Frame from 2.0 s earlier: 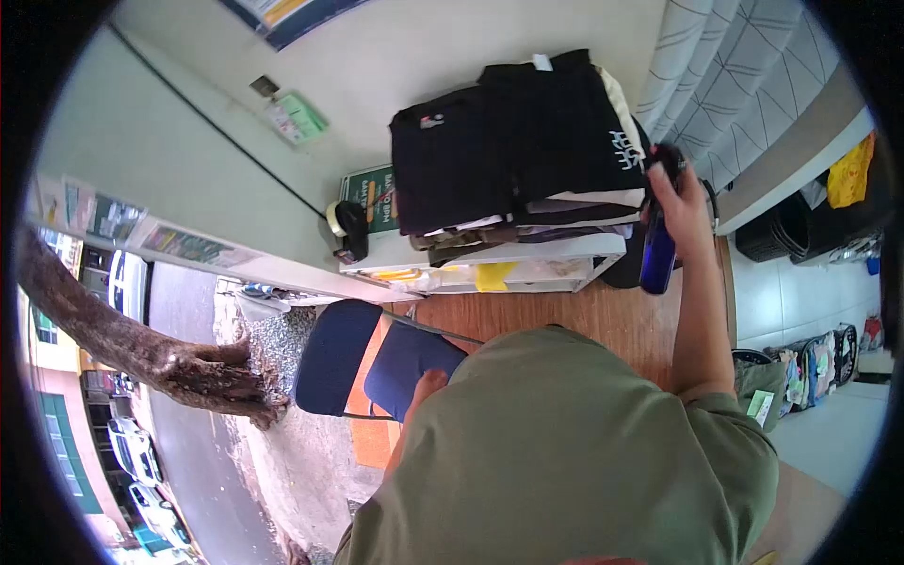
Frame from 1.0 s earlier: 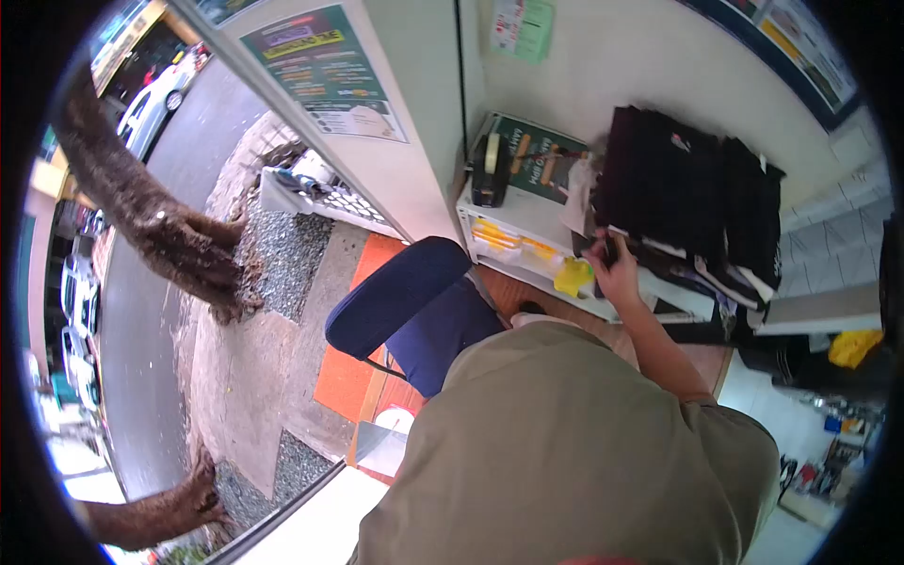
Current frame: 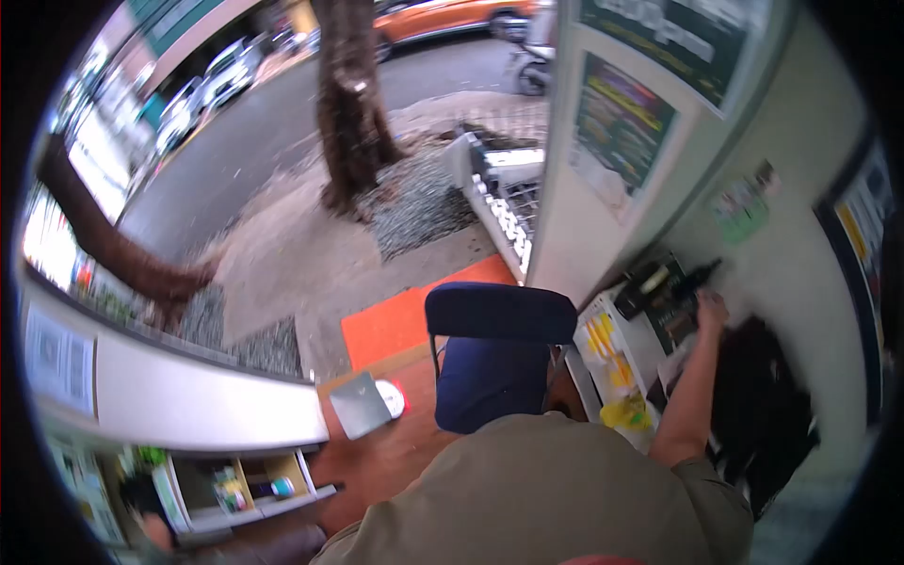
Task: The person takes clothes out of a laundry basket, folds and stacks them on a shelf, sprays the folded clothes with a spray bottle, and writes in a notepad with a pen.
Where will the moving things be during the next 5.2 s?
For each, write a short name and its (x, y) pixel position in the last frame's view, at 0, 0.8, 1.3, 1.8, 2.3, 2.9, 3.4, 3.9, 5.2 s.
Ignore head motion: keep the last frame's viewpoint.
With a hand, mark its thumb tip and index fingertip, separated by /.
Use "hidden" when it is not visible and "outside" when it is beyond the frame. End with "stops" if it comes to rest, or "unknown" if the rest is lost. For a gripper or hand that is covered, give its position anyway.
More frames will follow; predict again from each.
left hand: (445, 460)/(442, 462) (611, 496)/(606, 491) outside outside outside unknown
right hand: (701, 290)/(712, 295) outside outside outside unknown

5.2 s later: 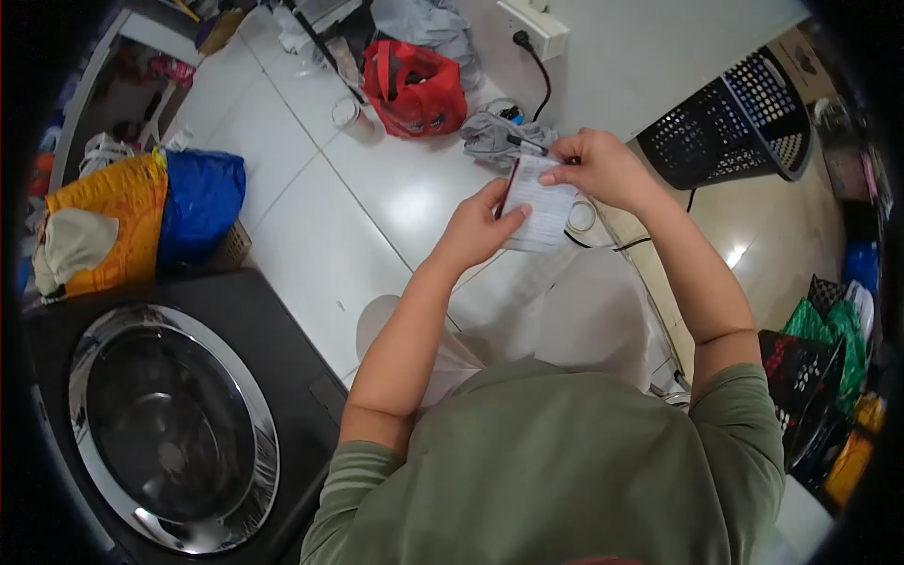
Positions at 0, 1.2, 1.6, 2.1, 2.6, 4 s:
small spiral notepad: (537, 205) (537, 246) (534, 267) (546, 257) (551, 263) (543, 261)
black and white pen: (544, 151) (554, 235) (538, 271) (556, 235) (572, 221) (571, 213)
left hand: (523, 208)/(512, 182) (502, 225)/(526, 218) (508, 241)/(529, 234) (498, 231)/(538, 224) (538, 266)/(544, 238) (514, 295)/(527, 244)
right hand: (550, 180)/(554, 162) (569, 242)/(557, 232) (551, 295)/(546, 258) (554, 254)/(556, 230) (571, 229)/(574, 222) (577, 220)/(584, 206)

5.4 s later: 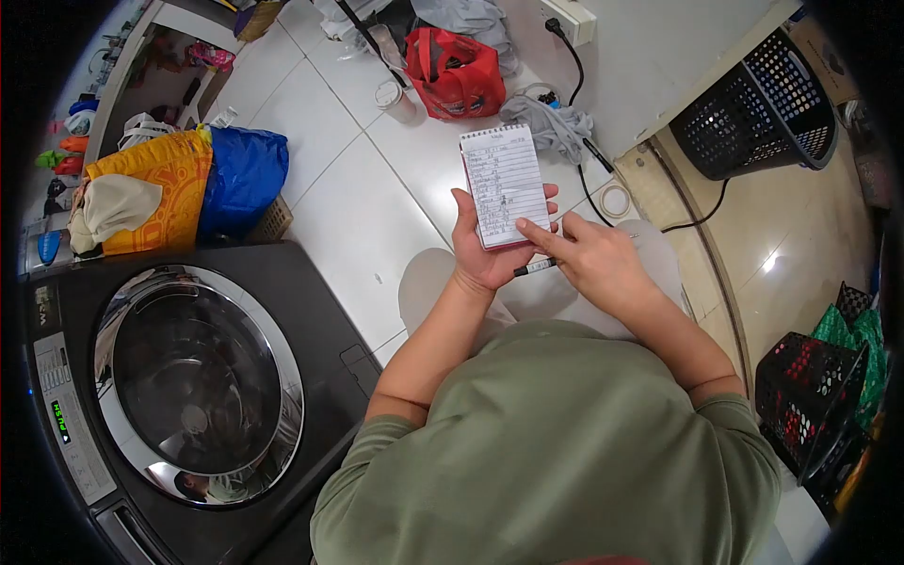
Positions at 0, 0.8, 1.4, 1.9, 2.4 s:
small spiral notepad: (504, 186) (495, 197) (497, 195) (503, 191) (539, 192)
black and white pen: (544, 264) (534, 279) (534, 279) (646, 220) (614, 205)
left hand: (448, 188)/(525, 166) (439, 198)/(517, 177) (440, 198)/(518, 176) (448, 192)/(524, 172) (498, 197)/(550, 173)
right hand: (559, 255)/(526, 227) (546, 267)/(515, 244) (548, 265)/(517, 241) (610, 202)/(577, 192) (556, 178)/(555, 169)

